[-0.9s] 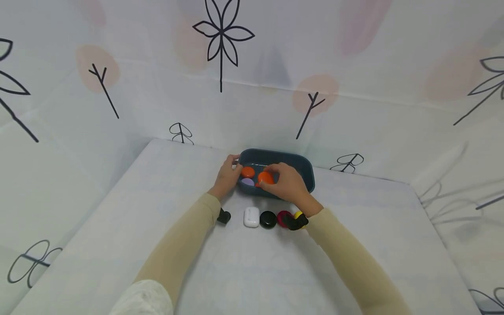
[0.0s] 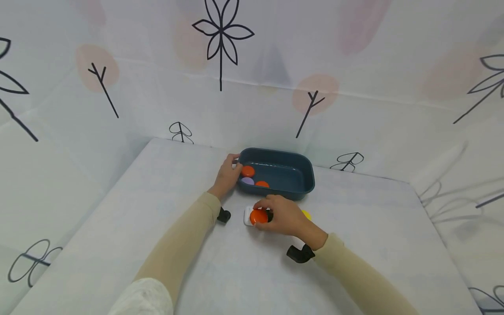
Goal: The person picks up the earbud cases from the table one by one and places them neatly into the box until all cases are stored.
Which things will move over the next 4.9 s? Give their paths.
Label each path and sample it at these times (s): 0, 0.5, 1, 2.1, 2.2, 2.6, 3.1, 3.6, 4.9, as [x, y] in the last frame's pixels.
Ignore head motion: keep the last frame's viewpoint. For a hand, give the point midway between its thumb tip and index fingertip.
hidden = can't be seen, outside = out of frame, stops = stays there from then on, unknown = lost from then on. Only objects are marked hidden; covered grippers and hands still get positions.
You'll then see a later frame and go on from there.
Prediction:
round orange earbud case: [259, 218] [253, 232] [252, 235] stops
right hand: [262, 219] [255, 235] [254, 238] [255, 238] [255, 237] [258, 219] [263, 191] [265, 178] [265, 183]

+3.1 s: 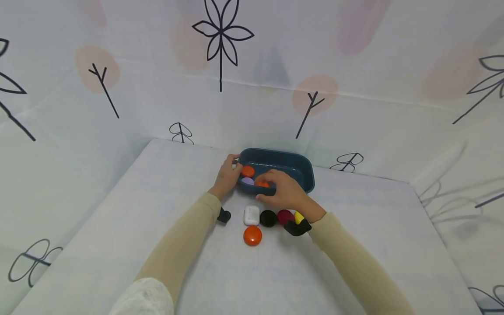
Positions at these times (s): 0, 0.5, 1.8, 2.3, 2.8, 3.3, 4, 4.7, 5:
round orange earbud case: [262, 185] [262, 185] [262, 185] [261, 184] [261, 183] [263, 178] [267, 175] [270, 198] [271, 214]
right hand: [263, 191] [265, 179] [265, 183] [266, 184] [265, 183] [269, 174] [274, 170] [277, 194] [278, 210]

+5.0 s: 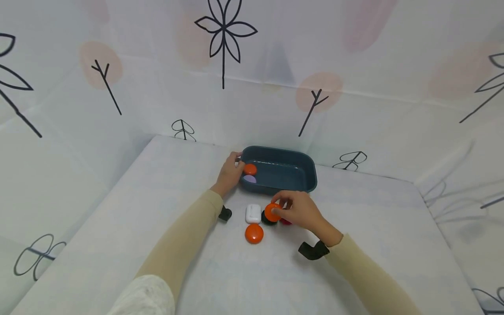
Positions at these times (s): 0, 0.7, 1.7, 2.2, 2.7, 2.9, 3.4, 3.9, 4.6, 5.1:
round orange earbud case: [272, 213] [272, 232] stops
right hand: [280, 208] [278, 229] [278, 214] [275, 192] [267, 179] [263, 177] [256, 175] stops

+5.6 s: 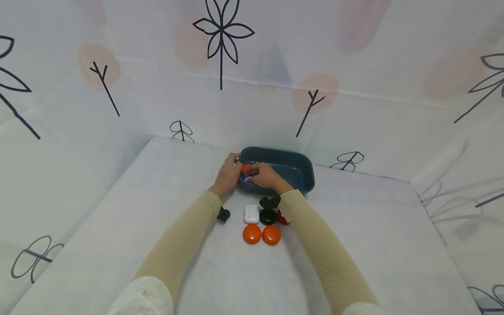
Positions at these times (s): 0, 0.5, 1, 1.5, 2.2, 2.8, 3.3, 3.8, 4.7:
round lavender earbud case: [247, 179] [248, 178] [251, 174] [256, 171] [265, 178] [277, 196] [285, 215] [288, 225] [289, 231]
right hand: [253, 179] [253, 177] [257, 171] [262, 167] [272, 174] [283, 193] [290, 211] [293, 222] [295, 228]

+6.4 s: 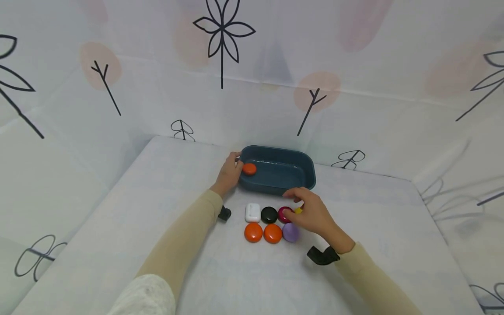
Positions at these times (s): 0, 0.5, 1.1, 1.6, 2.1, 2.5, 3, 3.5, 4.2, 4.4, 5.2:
right hand: [291, 206] [283, 190] [274, 174] [267, 169] [263, 166] [257, 165] [256, 167] [256, 168] [256, 168] [258, 166] [261, 161]

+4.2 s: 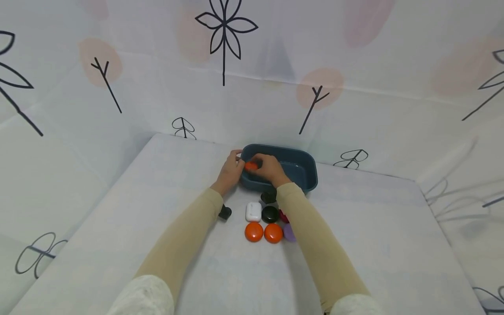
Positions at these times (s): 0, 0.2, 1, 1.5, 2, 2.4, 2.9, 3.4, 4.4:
round orange earbud case: [251, 166] [253, 164] [257, 160] [265, 157] [279, 162] [292, 180] [303, 201] [313, 221] [311, 230]
right hand: [258, 167] [259, 165] [262, 160] [270, 157] [285, 164] [299, 182] [311, 205] [321, 226] [319, 235]

